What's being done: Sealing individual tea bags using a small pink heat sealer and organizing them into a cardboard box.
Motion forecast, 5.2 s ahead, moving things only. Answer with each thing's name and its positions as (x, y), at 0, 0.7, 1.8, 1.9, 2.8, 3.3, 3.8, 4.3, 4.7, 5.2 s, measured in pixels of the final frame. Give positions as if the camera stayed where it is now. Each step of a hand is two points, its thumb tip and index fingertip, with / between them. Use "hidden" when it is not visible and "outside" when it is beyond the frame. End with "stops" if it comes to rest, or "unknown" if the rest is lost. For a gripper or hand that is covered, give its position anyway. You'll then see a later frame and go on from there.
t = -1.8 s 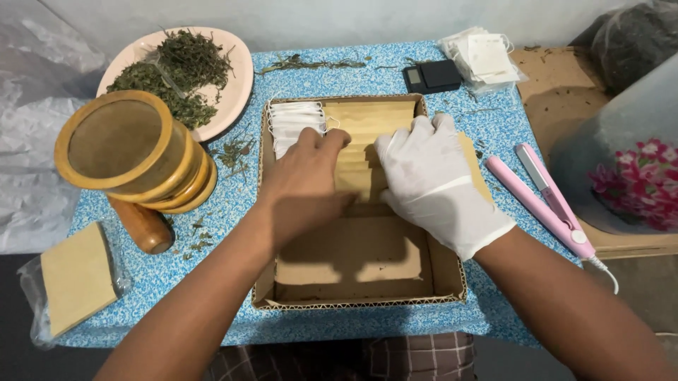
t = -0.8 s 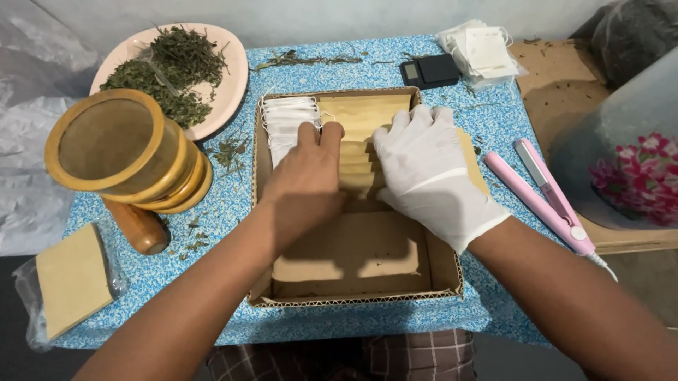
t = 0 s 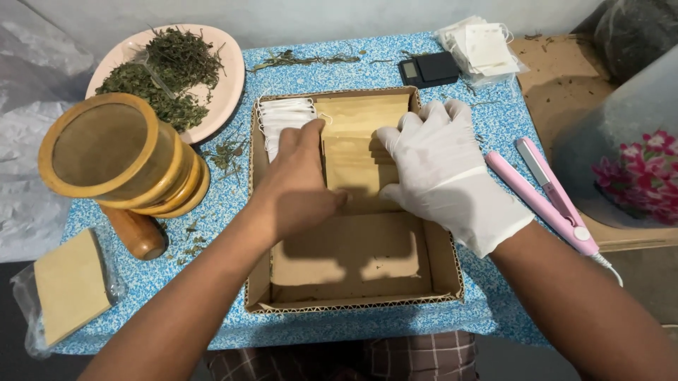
white tea bag: hidden hidden (305, 177) (310, 171) (345, 172) (367, 176) (369, 190) stops
left hand: (343, 197)/(320, 123) (348, 206)/(331, 139) (277, 169)/(285, 158) (301, 182)/(291, 159) (321, 163)/(330, 166) (352, 175)/(351, 166) (354, 186)/(353, 171) (348, 182)/(351, 165) (350, 182)/(344, 161) (345, 180)/(336, 174)
right hand: (385, 196)/(393, 146) (386, 196)/(392, 144) (351, 195)/(360, 154) (348, 199)/(354, 155) (353, 165)/(347, 91) (383, 158)/(376, 113) (387, 169)/(370, 127) (386, 172)/(369, 135) (392, 167)/(369, 139) (388, 169)/(371, 142)

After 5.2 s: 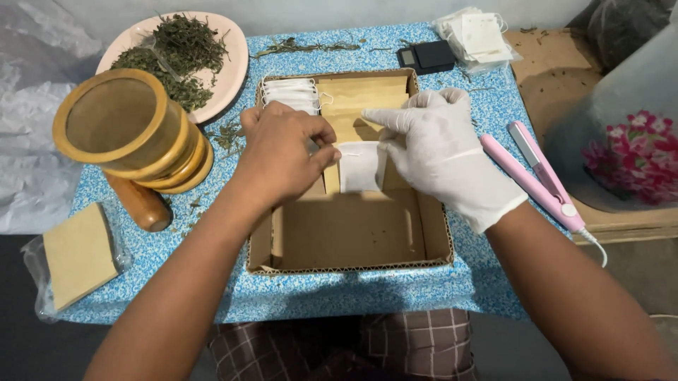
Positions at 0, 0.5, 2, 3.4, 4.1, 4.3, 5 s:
pink heat sealer: (538, 180) (538, 180) (538, 180) (569, 156) (421, 105) (399, 110) (420, 122)
white tea bag: (360, 166) (359, 167) (366, 181) stops
left hand: (341, 154)/(333, 149) (341, 157)/(333, 151) (416, 125)/(409, 112) (509, 136)/(548, 115) (393, 138)/(389, 47) (333, 149)/(314, 109) (341, 154)/(342, 153)
right hand: (383, 145)/(366, 117) (379, 145)/(365, 117) (448, 119)/(447, 83) (546, 179)/(583, 137) (415, 141)/(408, 64) (400, 140)/(389, 71) (408, 146)/(403, 98)

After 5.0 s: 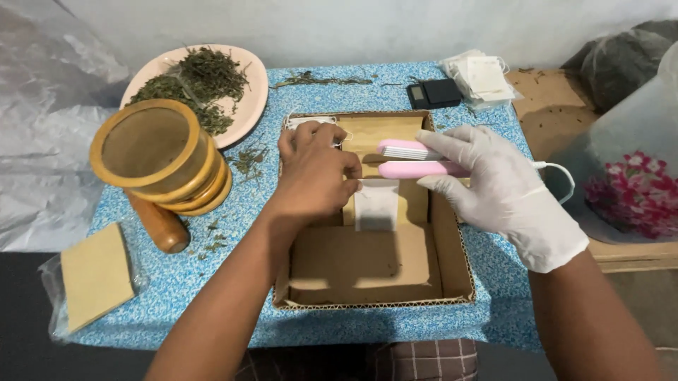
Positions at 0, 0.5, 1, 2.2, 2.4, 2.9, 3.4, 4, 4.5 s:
pink heat sealer: (436, 160) (412, 135) (416, 152) (407, 161) stops
white tea bag: (376, 205) (369, 185) (364, 174) (372, 190) (372, 189) (372, 191) (372, 190) (377, 188) (370, 186)
left hand: (359, 185)/(359, 184) (351, 169)/(353, 170) (345, 159)/(321, 151) (361, 182)/(339, 166) (362, 182)/(339, 167) (361, 185)/(340, 169) (360, 184)/(340, 169) (379, 187)/(364, 133) (369, 171)/(364, 160)
right hand: (425, 181)/(420, 137) (398, 152)/(394, 112) (404, 170)/(404, 127) (398, 182)/(392, 143) (397, 181)/(392, 143) (396, 180)/(392, 144) (396, 179)/(391, 145) (394, 178)/(393, 145) (397, 173)/(402, 137)

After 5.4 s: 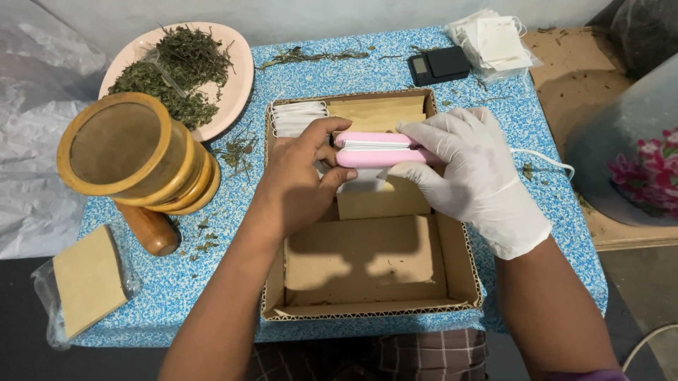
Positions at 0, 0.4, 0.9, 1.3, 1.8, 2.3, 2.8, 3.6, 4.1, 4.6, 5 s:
left hand: (351, 174)/(348, 127) (351, 176)/(350, 129) (365, 170)/(355, 129) (358, 162)/(350, 143) (359, 161)/(352, 142) (358, 157)/(355, 150) (357, 159)/(349, 144) (355, 157)/(353, 150) stops
right hand: (392, 169)/(404, 129) (391, 169)/(402, 131) (395, 164)/(402, 136) (394, 167)/(397, 123) (392, 163)/(399, 130) (384, 174)/(396, 127) (394, 155)/(401, 117) (413, 153)/(417, 127) stops

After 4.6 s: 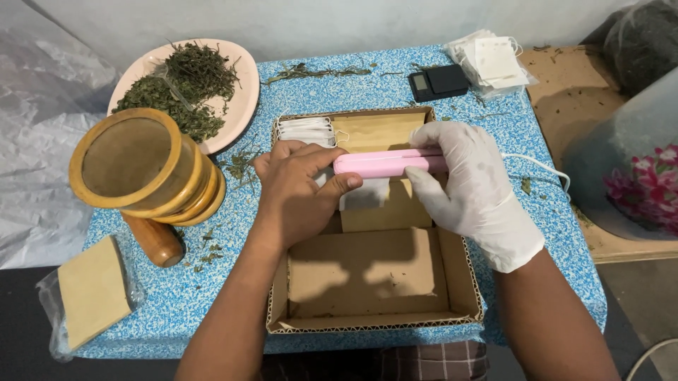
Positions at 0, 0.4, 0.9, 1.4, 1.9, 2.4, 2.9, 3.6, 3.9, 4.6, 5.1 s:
right hand: (414, 170)/(417, 141) (410, 170)/(416, 141) (414, 171)/(416, 137) (413, 171)/(418, 135) (410, 169)/(416, 135) (413, 167)/(412, 157) (408, 161)/(407, 155) (412, 164)/(408, 149) (410, 170)/(411, 142) (408, 168)/(409, 152) (410, 165)/(410, 150)

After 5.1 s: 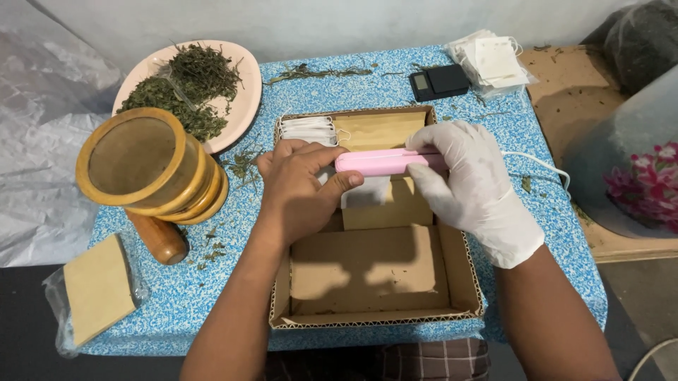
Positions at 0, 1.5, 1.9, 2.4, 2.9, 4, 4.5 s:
right hand: (411, 163)/(410, 148) (411, 168)/(411, 142) (410, 163)/(412, 142) (406, 164)/(412, 144) (407, 170)/(414, 145) (389, 173)/(389, 143) (386, 168)/(395, 144)

